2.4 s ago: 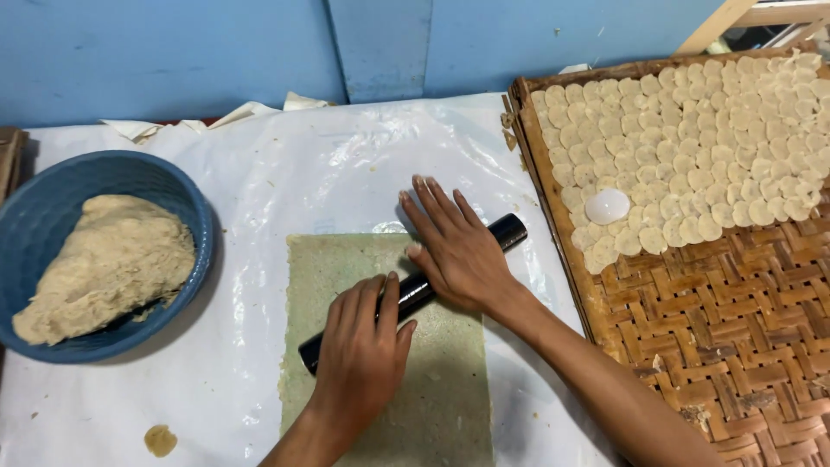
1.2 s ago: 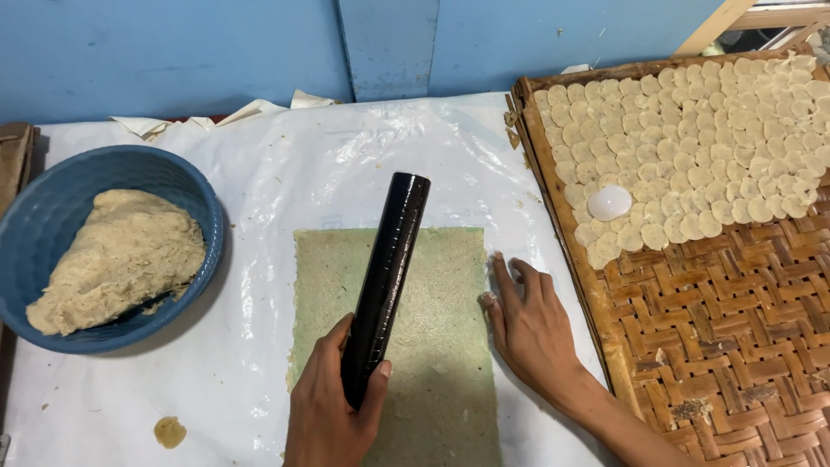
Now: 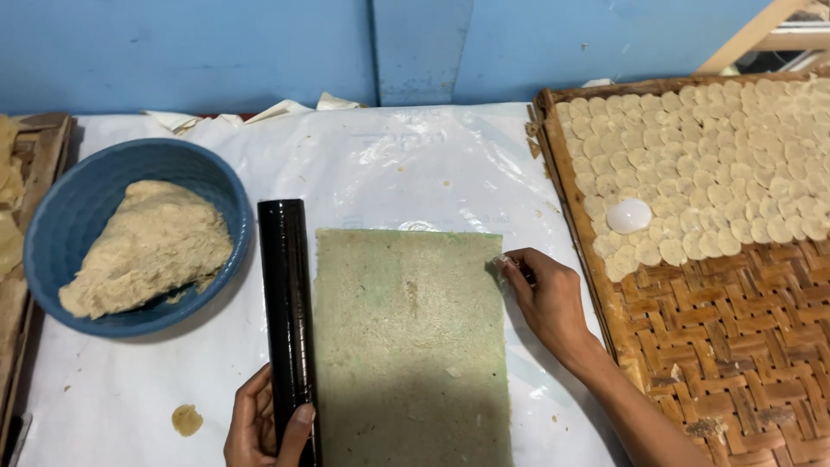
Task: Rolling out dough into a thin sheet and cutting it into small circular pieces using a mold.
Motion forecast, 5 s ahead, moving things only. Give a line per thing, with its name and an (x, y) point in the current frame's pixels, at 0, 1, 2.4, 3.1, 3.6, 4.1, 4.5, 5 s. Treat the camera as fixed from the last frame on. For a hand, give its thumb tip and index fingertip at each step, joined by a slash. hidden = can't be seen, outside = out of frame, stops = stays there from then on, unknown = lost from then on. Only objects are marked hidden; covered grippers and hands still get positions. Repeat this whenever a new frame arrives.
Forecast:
black rolling pin: (289, 340) (192, 429) (171, 427) (182, 423) (206, 417) (226, 386) (305, 356) (409, 258)
small pinch of dough: hidden hidden (163, 255) (228, 221) (458, 192) (478, 254) (459, 266) (463, 271)
left hand: (305, 412)/(279, 368) outside/(216, 460) outside/(207, 452) outside/(211, 456) (257, 466)/(225, 435) (291, 466)/(258, 418) (336, 445)/(302, 391) (391, 339)/(371, 289)
right hand: (503, 265)/(505, 262) (225, 242)/(228, 240) (171, 253)/(161, 246) (228, 225)/(214, 210) (465, 202)/(459, 189) (492, 257)/(482, 248) (467, 275)/(463, 266) (500, 293)/(485, 270)

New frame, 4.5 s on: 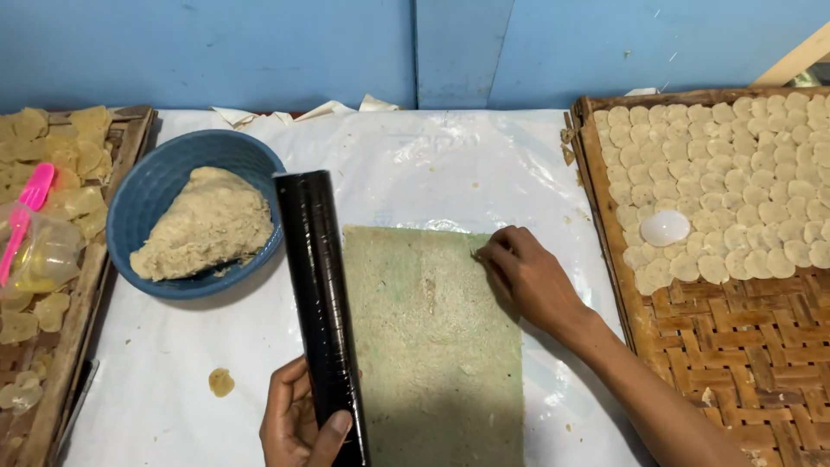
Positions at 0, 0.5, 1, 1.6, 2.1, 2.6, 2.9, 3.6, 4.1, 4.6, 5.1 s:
black rolling pin: (323, 324) (424, 238) (419, 261) (411, 254) (418, 256) (427, 209) (427, 195) (426, 187) (427, 189) (427, 193) (430, 197)
small pinch of dough: (477, 254) (480, 259) hidden hidden hidden hidden (471, 199) (492, 196) (493, 244) (494, 244) (506, 250)
left hand: (344, 409)/(318, 357) (401, 313)/(387, 266) (436, 275)/(441, 242) (452, 249)/(420, 209) (451, 251)/(427, 208) (438, 206)/(433, 180) (426, 176)/(419, 182) (422, 157)/(409, 177) (422, 163)/(409, 182) (424, 170)/(410, 188) (435, 212)/(423, 186)
right hand: (483, 263)/(480, 255) (516, 283)/(501, 259) (495, 228)/(505, 198) (483, 213)/(488, 182) (481, 217)/(490, 186) (504, 122)/(509, 109) (499, 185)/(491, 167) (504, 212)/(492, 199) (507, 254)/(501, 243) (519, 259)/(498, 239) (537, 262)/(509, 226)

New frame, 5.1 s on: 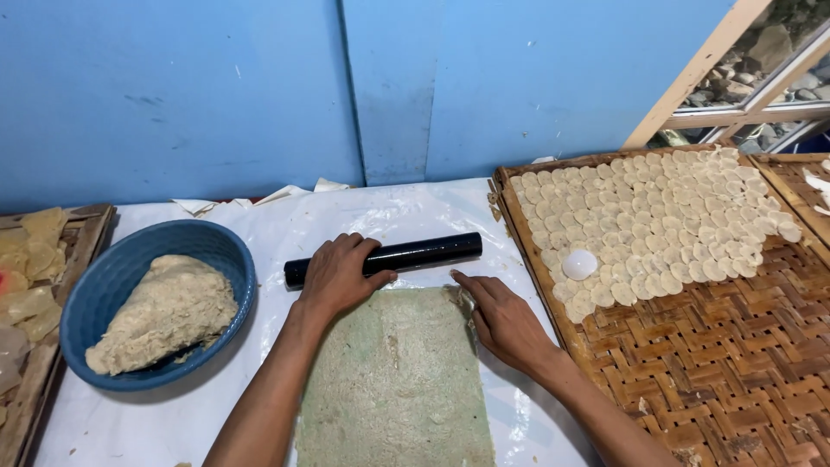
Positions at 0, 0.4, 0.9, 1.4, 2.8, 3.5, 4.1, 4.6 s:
black rolling pin: (384, 259) (390, 268) (391, 299) (387, 289) (401, 258) (385, 251) (375, 242) (323, 261)
small pinch of dough: (456, 296) (456, 296) hidden hidden (446, 258) (428, 241) (417, 239) (255, 289)
left hand: (389, 273)/(377, 251) (391, 285)/(382, 254) (404, 318)/(402, 282) (418, 281)/(391, 258) (407, 214)/(393, 211) (386, 258)/(376, 237) (373, 255)/(360, 220) (317, 295)/(319, 275)
right hand: (484, 306)/(455, 276) (484, 277)/(476, 256) (453, 263)/(458, 238) (444, 243)/(453, 215) (465, 271)/(457, 252) (437, 250)/(432, 235) (437, 250)/(425, 243) (266, 291)/(259, 281)

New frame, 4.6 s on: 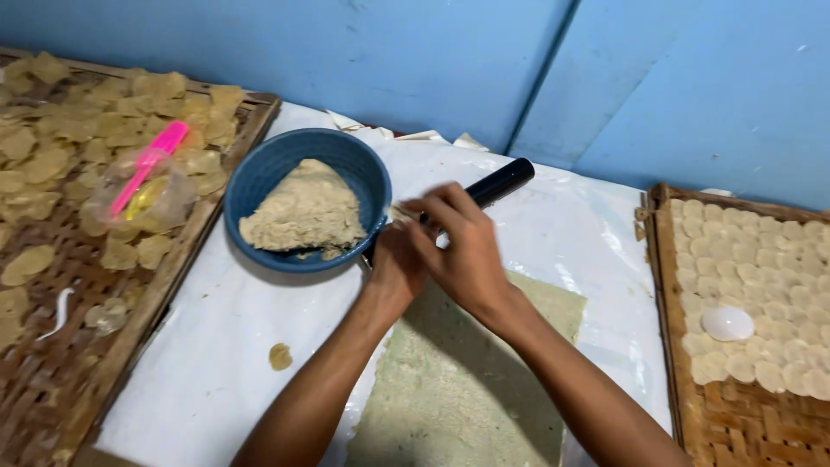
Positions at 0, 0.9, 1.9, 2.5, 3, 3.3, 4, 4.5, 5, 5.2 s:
green mat with thin dough sheet: (467, 383) (467, 383) (505, 383) (555, 376) stops
small white round mold: (726, 323) (726, 323) (726, 323) (713, 320) (548, 290) (480, 266) (477, 261) (530, 262) (510, 268) (506, 268)
left hand: (425, 242)/(432, 223) (330, 439)/(319, 418) (398, 437)/(402, 432) (443, 286)/(446, 258) (449, 266)/(468, 255) (446, 266)/(466, 254) (447, 257)/(464, 246) stops
right hand: (409, 219)/(406, 208) (358, 246)/(368, 226) (642, 280)/(612, 279) (701, 322)/(740, 307) (541, 298)/(562, 270) (477, 278)/(494, 251) (468, 269)/(488, 263) (524, 275)/(537, 251) (503, 276)/(518, 261) (500, 274)/(518, 265)

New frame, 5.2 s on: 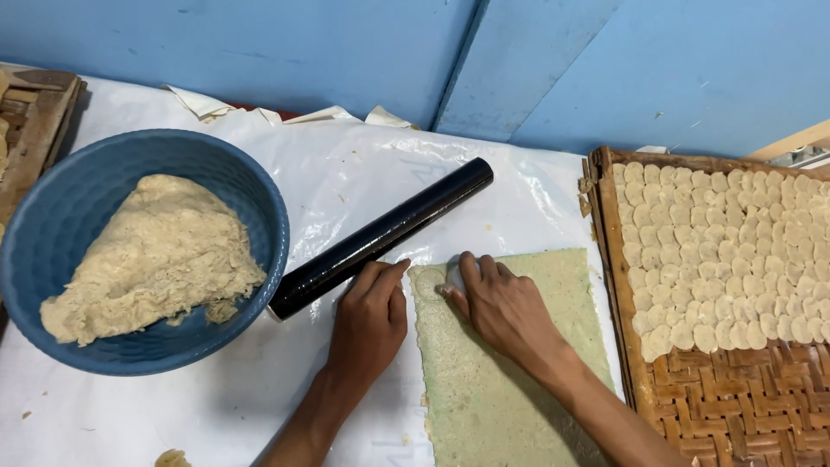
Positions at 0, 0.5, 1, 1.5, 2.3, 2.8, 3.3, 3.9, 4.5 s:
small white round mold: (458, 275) (485, 271) (495, 279) (490, 273) (524, 273) (518, 271) (518, 304) (499, 315) (556, 318)
left hand: (391, 283)/(411, 264) (393, 284)/(409, 266) (394, 283)/(411, 266) (394, 284)/(409, 268) (397, 289)/(413, 271) (398, 287)/(413, 270) (438, 320)/(447, 294) (401, 307)/(400, 292) (272, 301)/(249, 291)
right hand: (451, 284)/(469, 266) (480, 281)/(490, 255) (490, 289)/(503, 263) (483, 279)/(498, 263) (518, 280)/(530, 263) (512, 279)/(524, 263) (511, 304)/(528, 292) (493, 319)/(513, 301) (544, 319)/(565, 310)

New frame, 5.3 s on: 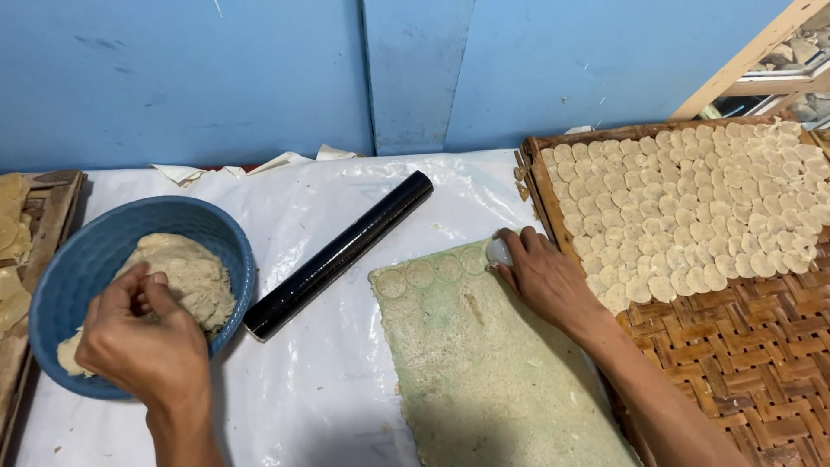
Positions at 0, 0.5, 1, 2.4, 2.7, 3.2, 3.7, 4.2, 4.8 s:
small white round mold: (499, 252) (491, 244) (549, 225) (515, 241) (516, 242) (511, 245) (536, 269) (530, 279) (531, 282)
left hand: (156, 285)/(135, 265) (358, 283)/(358, 277) (346, 289)/(347, 266) (196, 292)/(207, 281) (259, 312)/(249, 314) (367, 311)/(363, 306) (252, 273)/(248, 278) (208, 288)/(203, 292) (195, 300)/(195, 299)
right hand: (493, 261)/(503, 232) (483, 254)/(504, 246) (539, 231)/(549, 212) (514, 249)/(525, 236) (514, 251)/(529, 240) (505, 253)/(521, 241) (533, 278)/(542, 260) (528, 287)/(537, 271) (525, 288)/(542, 268)

